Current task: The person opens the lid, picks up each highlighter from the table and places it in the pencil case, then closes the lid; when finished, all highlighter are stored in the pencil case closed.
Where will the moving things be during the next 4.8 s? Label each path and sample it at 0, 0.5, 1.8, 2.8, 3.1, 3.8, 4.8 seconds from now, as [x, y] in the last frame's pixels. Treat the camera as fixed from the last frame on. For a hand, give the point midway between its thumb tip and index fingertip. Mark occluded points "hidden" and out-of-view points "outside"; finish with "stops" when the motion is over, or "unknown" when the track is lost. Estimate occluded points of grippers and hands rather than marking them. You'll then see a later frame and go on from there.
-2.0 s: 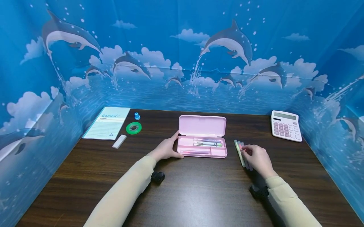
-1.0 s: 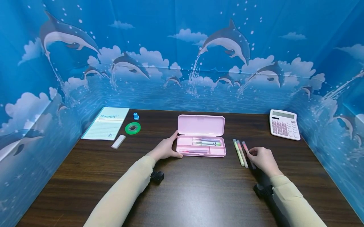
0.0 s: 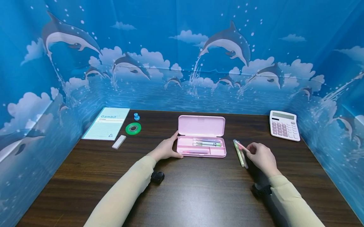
pink highlighter: [246, 150] [232, 148] [193, 149] stops
right hand: [243, 152] [230, 150] [191, 146] [221, 147] [231, 149] [238, 153] [244, 155]

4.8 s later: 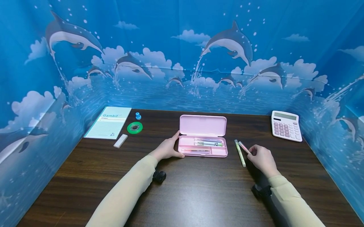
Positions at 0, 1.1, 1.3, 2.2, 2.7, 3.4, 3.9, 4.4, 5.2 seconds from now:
orange-pink highlighter: [249, 152] [218, 146] [210, 146] [196, 147] stops
yellow-green highlighter: [240, 153] [240, 153] [240, 153] [240, 153] [240, 153] [240, 153] [240, 153] [241, 153] [233, 150]
right hand: [246, 155] [216, 148] [208, 148] [195, 147] [209, 146] [233, 150] [236, 152] [239, 155] [232, 152]

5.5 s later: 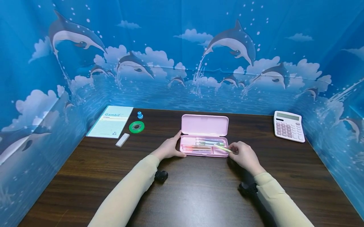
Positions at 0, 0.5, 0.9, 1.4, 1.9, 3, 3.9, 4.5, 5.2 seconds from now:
yellow-green highlighter: [227, 149] [208, 149] [199, 150] [198, 151] [198, 151] [198, 151] [198, 151] [198, 151] hidden
right hand: [225, 152] [208, 151] [197, 150] [204, 147] [223, 143] [222, 140] [224, 138] [226, 136] [221, 143]

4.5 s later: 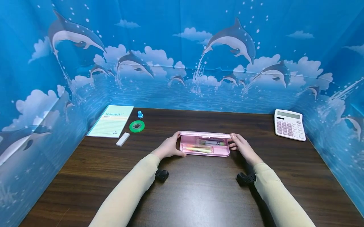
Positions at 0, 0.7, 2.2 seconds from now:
right hand: [226, 135] [221, 142] [220, 143]

